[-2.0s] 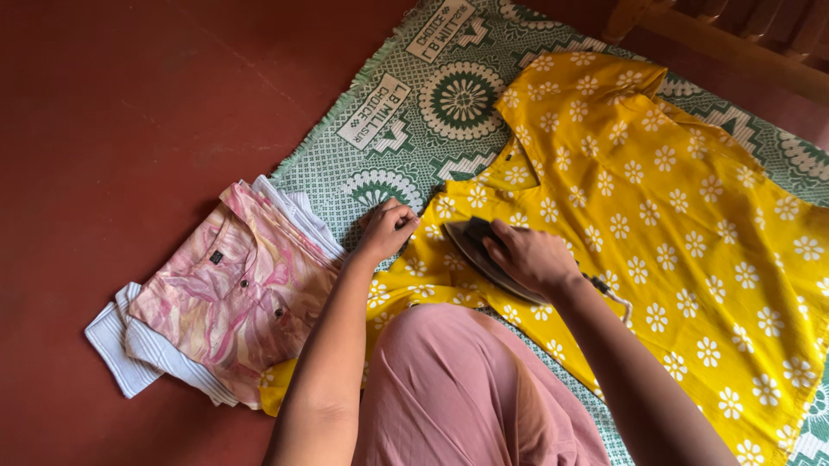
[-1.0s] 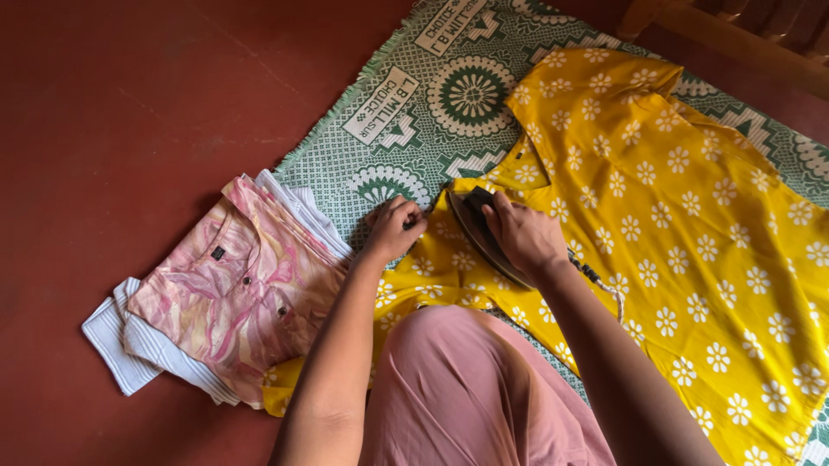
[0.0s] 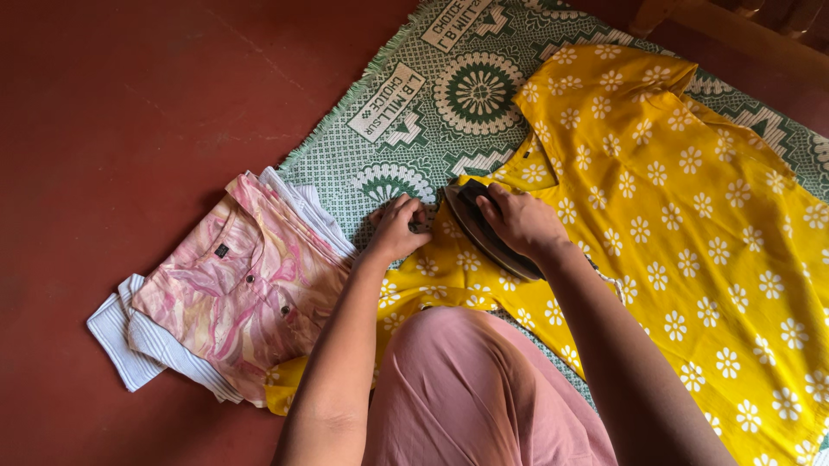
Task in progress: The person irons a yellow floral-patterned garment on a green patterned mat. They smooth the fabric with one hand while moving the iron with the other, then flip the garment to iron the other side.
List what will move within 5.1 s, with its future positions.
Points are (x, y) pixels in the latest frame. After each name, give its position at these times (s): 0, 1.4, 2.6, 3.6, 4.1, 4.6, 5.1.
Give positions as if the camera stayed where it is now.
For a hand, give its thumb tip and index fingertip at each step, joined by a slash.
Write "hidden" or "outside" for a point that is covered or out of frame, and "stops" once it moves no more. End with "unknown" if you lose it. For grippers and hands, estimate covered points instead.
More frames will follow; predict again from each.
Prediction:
black and steel clothes iron: (495, 232) (493, 243) (516, 249) (509, 235) (497, 223) (497, 238) (499, 250)
left hand: (427, 237)/(416, 222) (430, 229)/(423, 220) (435, 231)/(423, 228) (462, 163)/(448, 167) (463, 164)/(452, 163) (430, 208)/(422, 207) (430, 230)/(421, 221)
right hand: (480, 203)/(491, 196) (476, 218)/(487, 209) (505, 222)/(521, 216) (495, 211)/(511, 209) (481, 197)/(496, 192) (481, 210)/(495, 205) (484, 228)/(498, 224)

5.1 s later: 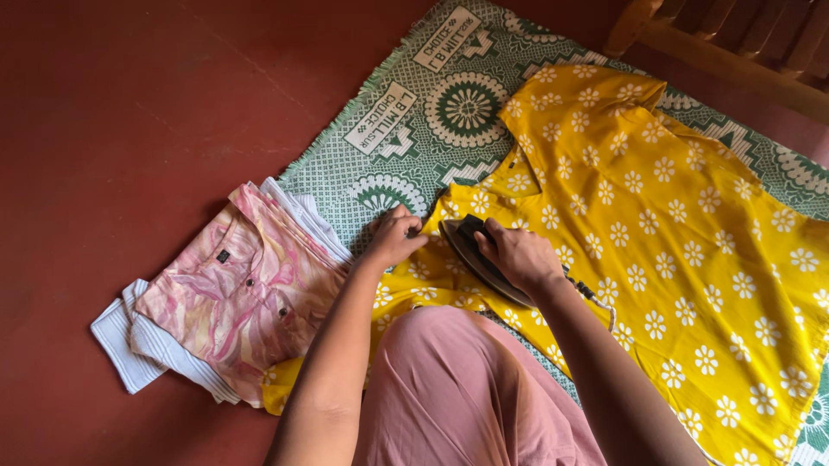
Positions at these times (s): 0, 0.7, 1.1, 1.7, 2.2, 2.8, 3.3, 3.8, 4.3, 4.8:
black and steel clothes iron: (491, 259) (497, 265) (531, 291) (547, 272) (567, 304) (568, 287) (537, 295) (506, 238) (534, 247) (512, 240)
left hand: (425, 242)/(417, 234) (425, 246)/(413, 241) (431, 241)/(414, 237) (430, 242)/(414, 237) (499, 204)/(479, 202) (480, 230)/(469, 216) (455, 220)/(456, 206) (446, 217)/(444, 201) stops
right hand: (477, 237)/(490, 234) (483, 244)/(496, 242) (524, 272)/(540, 270) (540, 246)/(552, 245) (560, 280)/(574, 278) (563, 266)/(574, 263) (529, 284)/(541, 275) (495, 217)/(508, 214) (526, 223)/(540, 222) (502, 218)/(516, 215)

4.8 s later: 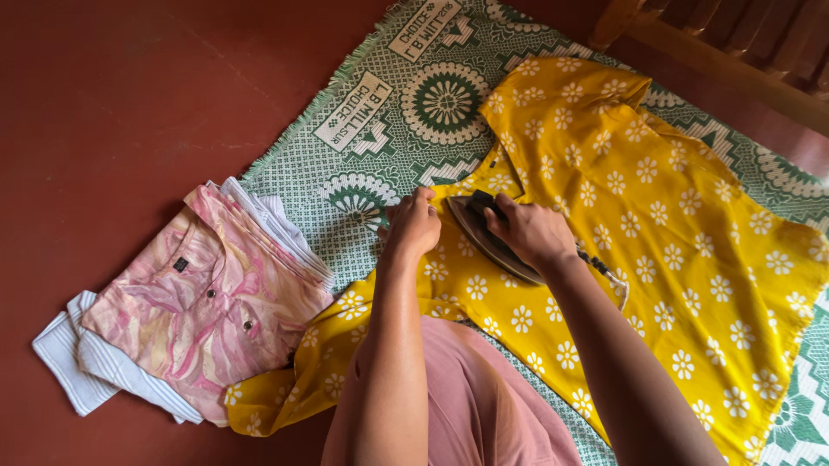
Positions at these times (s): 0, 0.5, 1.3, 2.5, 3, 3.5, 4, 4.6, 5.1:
black and steel clothes iron: (497, 238) (509, 260) (512, 263) (516, 267) (512, 264) (506, 271) (505, 281) (512, 287) (492, 262)
yellow floral garment: (614, 243) (613, 246) (596, 253) (617, 250) (594, 259) (586, 257) (583, 256) (598, 254) (596, 249)
left hand: (430, 212)/(430, 195) (441, 217)/(440, 200) (474, 225)/(458, 210) (471, 233)/(453, 222) (471, 229)/(451, 223) (470, 226)/(450, 220) (471, 220)/(451, 214) (436, 225)/(416, 222) (412, 232)/(414, 218)
right hand: (488, 214)/(503, 211) (500, 235)/(515, 230) (504, 239)/(521, 238) (508, 241)/(523, 243) (505, 239)/(521, 241) (500, 249)/(517, 250) (496, 262)/(510, 263) (501, 268)/(510, 263) (475, 237)/(489, 238)

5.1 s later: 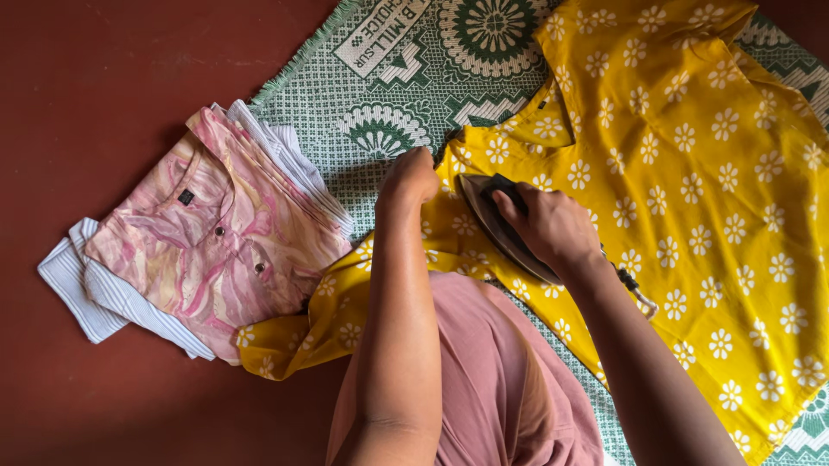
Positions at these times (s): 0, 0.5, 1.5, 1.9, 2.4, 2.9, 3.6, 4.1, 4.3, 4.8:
black and steel clothes iron: (513, 228) (498, 206) (499, 190) (504, 197) (501, 209) (496, 203) (509, 223) (515, 210) (514, 206) (511, 199)
yellow floral garment: (639, 220) (635, 210) (636, 199) (636, 199) (637, 209) (641, 213) (635, 215) (632, 208) stops
left hand: (421, 183)/(424, 164) (413, 181)/(403, 133) (414, 181)/(411, 145) (414, 179)/(414, 146) (422, 180)/(420, 155) (417, 178)/(395, 134) (415, 173)/(403, 144) (421, 187)/(429, 154) stops
right hand: (496, 199)/(512, 197) (481, 177)/(499, 179) (486, 154)/(509, 160) (489, 165)/(510, 168) (482, 188)/(499, 185) (477, 180)/(494, 175) (492, 206)/(509, 199) (498, 186)/(514, 181) (498, 178)/(517, 176) (498, 169)/(517, 171)

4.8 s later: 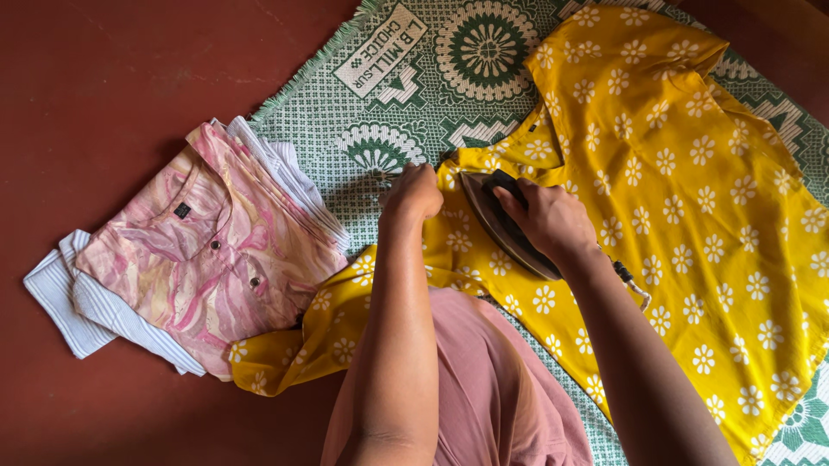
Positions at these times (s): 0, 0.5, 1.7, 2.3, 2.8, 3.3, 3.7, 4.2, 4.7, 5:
black and steel clothes iron: (510, 224) (499, 210) (502, 210) (501, 214) (496, 203) (503, 217) (496, 213) (495, 224) (486, 219) (483, 204)
left hand: (425, 202)/(429, 179) (424, 201)/(428, 182) (458, 142)/(460, 142) (422, 190)/(423, 173) (420, 191)/(405, 151) (419, 186)/(404, 145) (414, 186)/(414, 168) (418, 189)/(402, 167) (420, 193)/(404, 160) (419, 194)/(404, 160)
right hand: (498, 195)/(516, 197) (486, 179)/(508, 184) (484, 178)/(507, 186) (485, 179)/(507, 186) (478, 165)/(502, 174) (486, 180)/(507, 187) (477, 181)/(497, 186) (475, 196)/(490, 195) (468, 193)/(486, 190) (463, 171)/(486, 173)

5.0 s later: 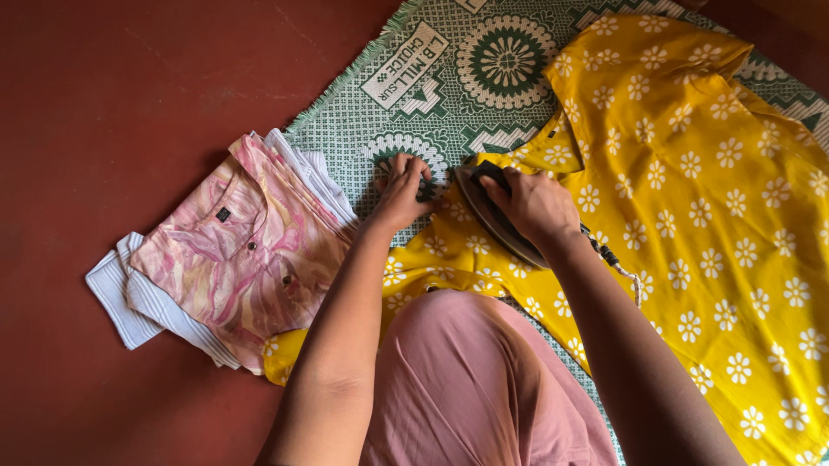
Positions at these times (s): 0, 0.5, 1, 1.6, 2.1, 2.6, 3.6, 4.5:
black and steel clothes iron: (504, 215) (499, 214) (481, 196) (538, 257) (546, 272) (544, 234) (519, 266) (512, 231)
left hand: (439, 207)/(425, 175) (444, 212)/(425, 174) (445, 213)/(421, 169) (442, 210)/(423, 171) (484, 168)/(462, 152) (489, 190)/(479, 174) (435, 211)/(420, 179) (431, 222)/(411, 175)
right hand: (484, 183)/(505, 185) (479, 187)/(496, 187) (461, 161)/(482, 166) (523, 234)/(535, 227) (529, 248)/(544, 244) (532, 199)/(550, 207) (501, 251)/(517, 243) (496, 201)/(517, 204)

